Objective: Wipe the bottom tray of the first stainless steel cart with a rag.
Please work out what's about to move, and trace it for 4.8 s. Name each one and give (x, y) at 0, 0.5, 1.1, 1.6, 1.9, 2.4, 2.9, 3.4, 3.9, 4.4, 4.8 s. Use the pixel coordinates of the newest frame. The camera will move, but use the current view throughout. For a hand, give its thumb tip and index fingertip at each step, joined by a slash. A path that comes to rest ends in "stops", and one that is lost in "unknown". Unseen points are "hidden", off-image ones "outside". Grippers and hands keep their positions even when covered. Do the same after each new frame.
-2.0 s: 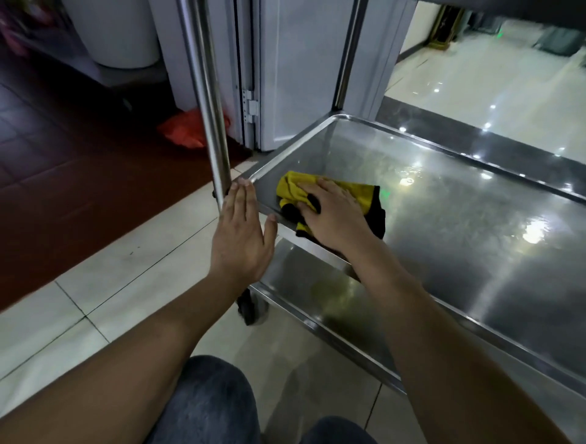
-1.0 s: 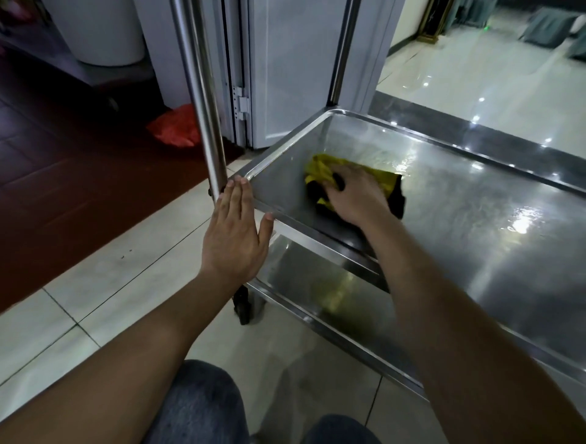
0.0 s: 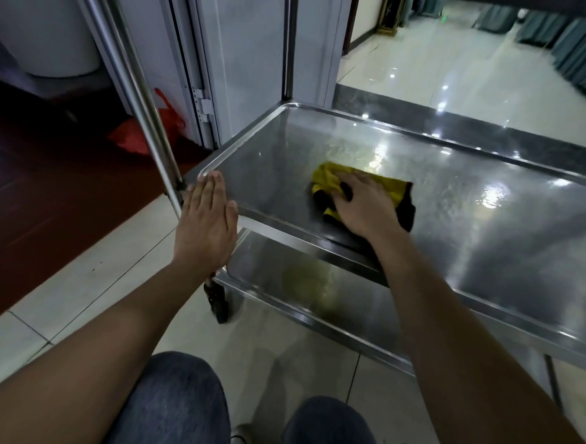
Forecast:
yellow and black rag: (363, 194) (366, 234) (489, 283) outside (479, 242) outside outside (514, 263) (472, 232) (409, 210) (310, 168)
left hand: (232, 203)/(216, 175) (231, 203)/(213, 177) (425, 257)/(420, 216) (427, 266)/(419, 233) (435, 268)/(419, 234) (429, 267)/(412, 239) (425, 270)/(410, 241) (424, 269)/(415, 237) (384, 244)/(378, 208) (286, 207)/(270, 172) (272, 199)/(247, 158)
right hand: (333, 191)/(338, 173) (341, 238)/(342, 219) (448, 270)/(453, 248) outside (444, 233)/(448, 213) outside outside (476, 258)/(473, 232) (438, 222)/(442, 201) (376, 203)/(380, 185) (281, 165)/(287, 150)

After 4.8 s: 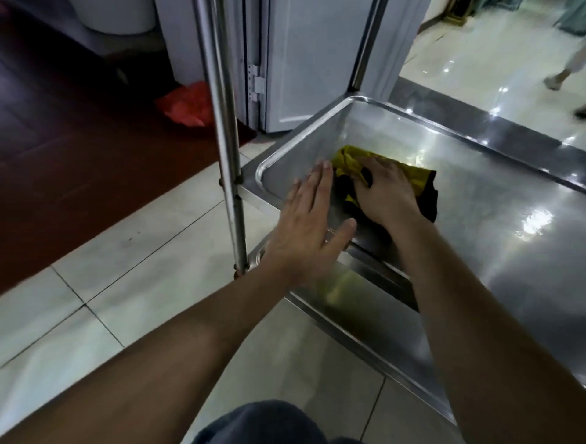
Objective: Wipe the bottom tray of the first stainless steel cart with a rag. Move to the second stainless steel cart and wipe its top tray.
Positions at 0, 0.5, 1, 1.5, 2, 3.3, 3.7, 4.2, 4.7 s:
yellow and black rag: (385, 181) (375, 234) hidden hidden hidden outside outside outside outside
left hand: (351, 219)/(327, 165) (335, 240)/(324, 197) unknown
right hand: (353, 173)/(360, 156) (373, 241)/(371, 214) unknown

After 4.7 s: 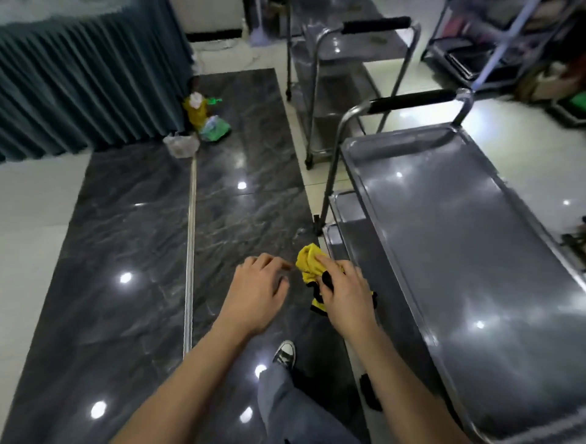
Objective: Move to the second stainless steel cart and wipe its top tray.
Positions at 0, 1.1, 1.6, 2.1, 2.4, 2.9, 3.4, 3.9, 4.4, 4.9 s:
yellow and black rag: (319, 273) (344, 227) (360, 221) (353, 206) (364, 204) (357, 218) (360, 225) (369, 244) (386, 257) (408, 280)
left hand: (287, 273)/(292, 263) (322, 226)/(330, 218) (336, 217)/(337, 197) (337, 212)/(336, 196) (334, 214)/(337, 196) (336, 216)/(337, 196) (336, 216)/(338, 196) (338, 216)/(339, 198) (354, 241)/(360, 228) (356, 244)/(361, 229)
right hand: (322, 279)/(320, 250) (343, 231)/(351, 222) (352, 220)/(361, 211) (343, 205)/(349, 197) (353, 201)/(362, 194) (347, 212)/(358, 207) (353, 218)/(365, 214) (360, 236)/(372, 233) (380, 251)/(395, 253) (402, 268)/(419, 274)

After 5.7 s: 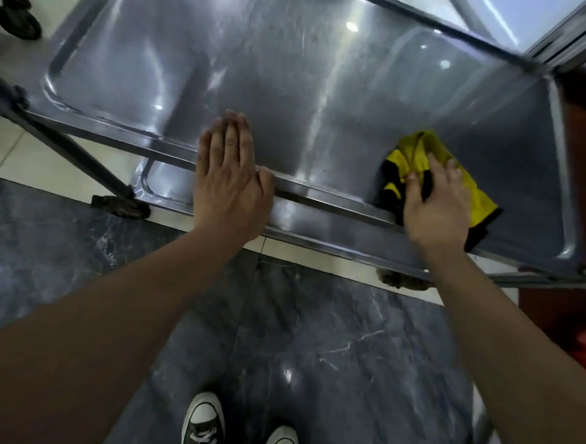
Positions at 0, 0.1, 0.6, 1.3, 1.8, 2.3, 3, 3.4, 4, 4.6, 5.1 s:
yellow and black rag: (436, 186) (434, 186) (358, 164) (490, 152) (462, 150) (542, 177) (456, 159) (544, 215) (523, 246) (481, 224) (318, 167)
left hand: (260, 163)/(234, 115) (262, 163)/(233, 115) (304, 167)/(293, 121) (307, 175)/(288, 136) (397, 196)/(404, 158) (399, 199)/(407, 161) (393, 189)/(406, 155) (396, 188)/(407, 156) (402, 193)/(401, 160) (180, 158)/(132, 116) (157, 166)/(123, 121)
right hand: (412, 177)/(432, 157) (405, 170)/(430, 153) (326, 163)/(343, 132) (462, 137)/(483, 127) (443, 148)/(454, 128) (520, 166)/(535, 152) (436, 158)/(441, 135) (520, 203)/(539, 185) (499, 234)/(514, 216) (462, 226)/(471, 213) (283, 165)/(281, 135)

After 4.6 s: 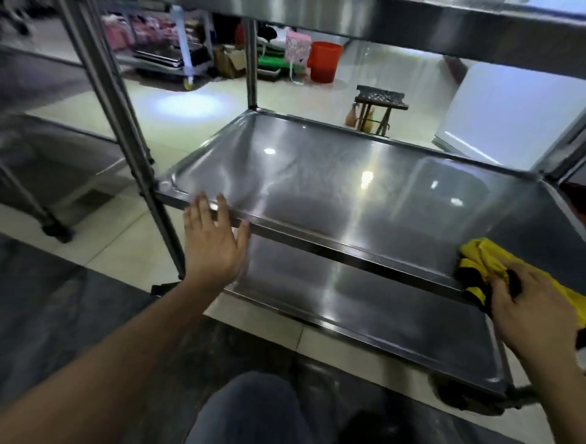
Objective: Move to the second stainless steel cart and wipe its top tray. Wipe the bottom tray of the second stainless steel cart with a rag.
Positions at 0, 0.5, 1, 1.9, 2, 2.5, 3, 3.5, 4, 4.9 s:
yellow and black rag: (515, 279) (349, 230) (262, 176) (376, 203) (431, 217) (563, 260) (445, 248) (529, 299) (470, 357) (362, 300)
left hand: (245, 220)/(217, 197) (227, 227)/(210, 199) (217, 228)/(213, 207) (338, 233)/(323, 201) (340, 234)/(325, 205) (347, 235)/(329, 211) (343, 234)/(326, 212) (345, 234)/(331, 210) (346, 271)/(335, 235) (317, 346)/(314, 311)
right hand: (496, 281)/(502, 272) (321, 229)/(319, 210) (235, 173)/(241, 159) (364, 201)/(373, 187) (408, 210)/(417, 197) (511, 237)/(525, 229) (424, 246)/(421, 225) (517, 298)/(528, 280) (477, 366)/(486, 352) (338, 301)/(345, 282)

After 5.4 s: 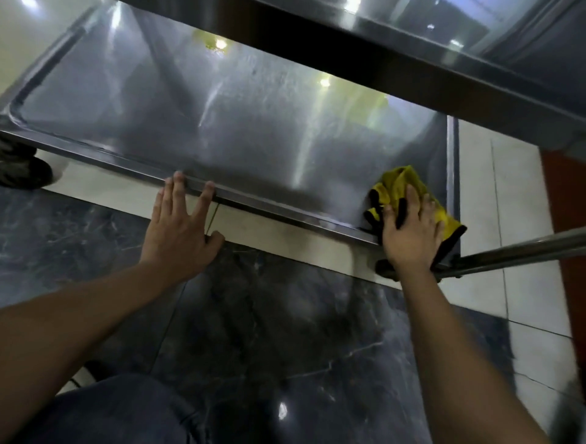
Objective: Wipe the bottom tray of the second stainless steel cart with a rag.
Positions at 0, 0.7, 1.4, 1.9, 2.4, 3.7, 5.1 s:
yellow and black rag: (412, 211) (387, 179) (258, 161) (232, 158) (172, 130) (128, 122) (67, 87)
left hand: (219, 231)/(206, 182) (217, 229)/(206, 185) (209, 229)/(204, 181) (147, 200)/(123, 158) (119, 200)/(95, 156) (121, 208)/(96, 161) (120, 209)/(98, 165)
right hand: (389, 207)/(411, 189) (365, 173)/(382, 153) (240, 175)/(240, 149) (207, 171)/(210, 142) (151, 141)/(146, 113) (111, 127)/(104, 110) (37, 93)/(49, 71)

